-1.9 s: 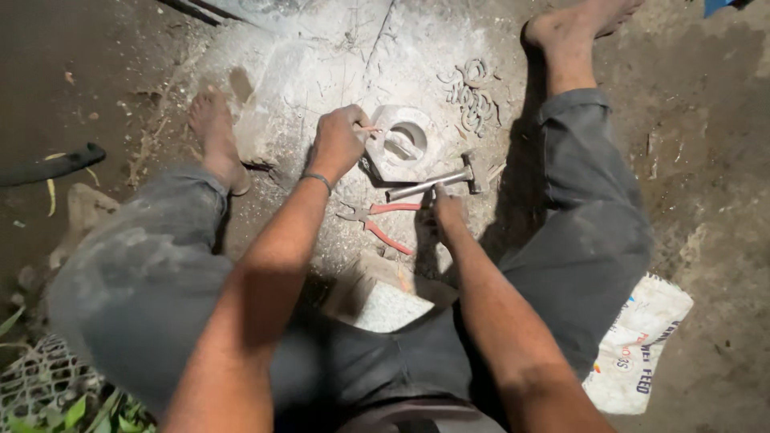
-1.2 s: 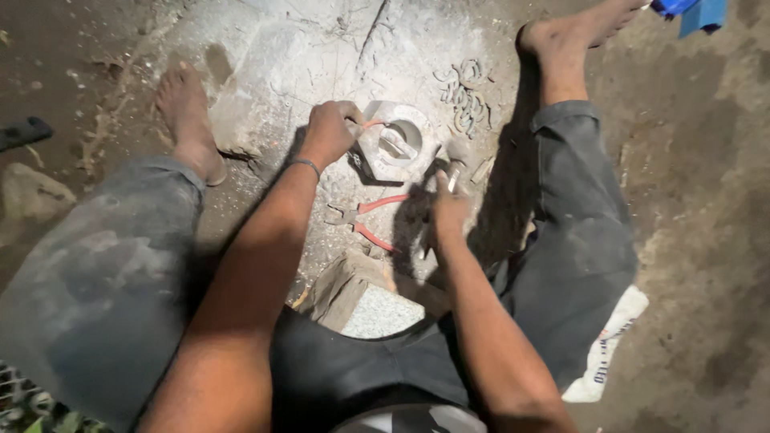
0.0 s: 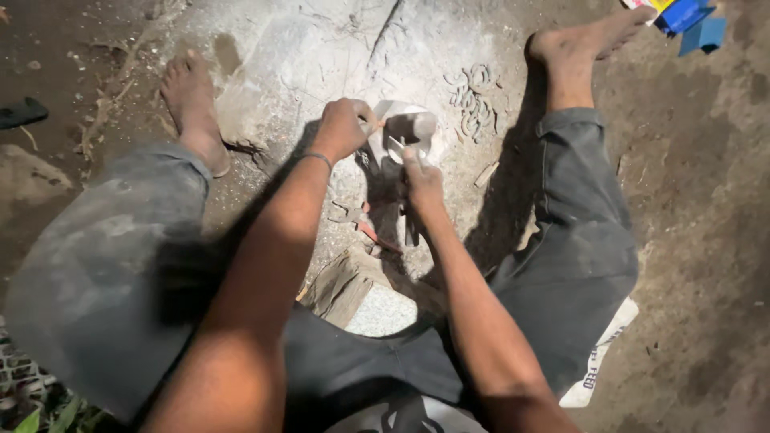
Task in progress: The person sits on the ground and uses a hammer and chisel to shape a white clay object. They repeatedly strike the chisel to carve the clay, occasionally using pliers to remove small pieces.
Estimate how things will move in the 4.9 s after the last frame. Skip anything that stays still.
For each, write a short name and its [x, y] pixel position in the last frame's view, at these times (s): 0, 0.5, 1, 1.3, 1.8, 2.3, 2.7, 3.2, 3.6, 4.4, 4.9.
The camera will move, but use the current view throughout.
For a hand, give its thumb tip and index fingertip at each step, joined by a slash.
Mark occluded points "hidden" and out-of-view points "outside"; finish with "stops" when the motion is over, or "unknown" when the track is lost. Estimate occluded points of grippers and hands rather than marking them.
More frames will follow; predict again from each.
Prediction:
metal hammer: [411, 154] [408, 157] [413, 157] [462, 152] [469, 138] [455, 140] [416, 156] [413, 162] [421, 151] [419, 150] [412, 154]
right hand: [408, 146]/[405, 177] [404, 150]/[402, 176] [413, 149]/[407, 177] [437, 158]/[428, 185] [444, 153]/[440, 171] [433, 155]/[426, 167] [408, 157]/[406, 181] [402, 160]/[405, 185] [412, 152]/[415, 176] [412, 147]/[412, 176] [403, 154]/[405, 179]

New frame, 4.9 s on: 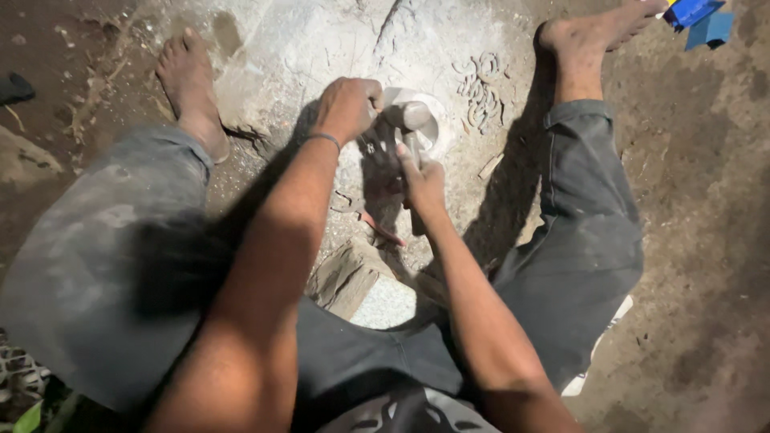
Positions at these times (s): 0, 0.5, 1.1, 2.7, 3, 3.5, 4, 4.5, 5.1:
metal hammer: [413, 142] [414, 144] [428, 131] [392, 203] stops
small copper wire piece: [379, 108] [380, 108] [387, 109] hidden hidden [443, 147] [432, 129] [444, 169] [422, 132]
left hand: [368, 105]/[378, 104] [369, 102]/[374, 101] [363, 104]/[373, 103] [395, 102]/[373, 75] [408, 113]/[390, 84] [403, 109]/[384, 90] [402, 126]/[388, 119] [448, 150]/[450, 144] [433, 106]/[428, 109]
right hand: [404, 142]/[404, 168] [405, 144]/[404, 173] [419, 148]/[415, 173] [429, 162]/[441, 163] [421, 169]/[427, 166] [440, 162]/[445, 164] [431, 155]/[440, 155] [458, 176]/[447, 169] [421, 161]/[401, 154]

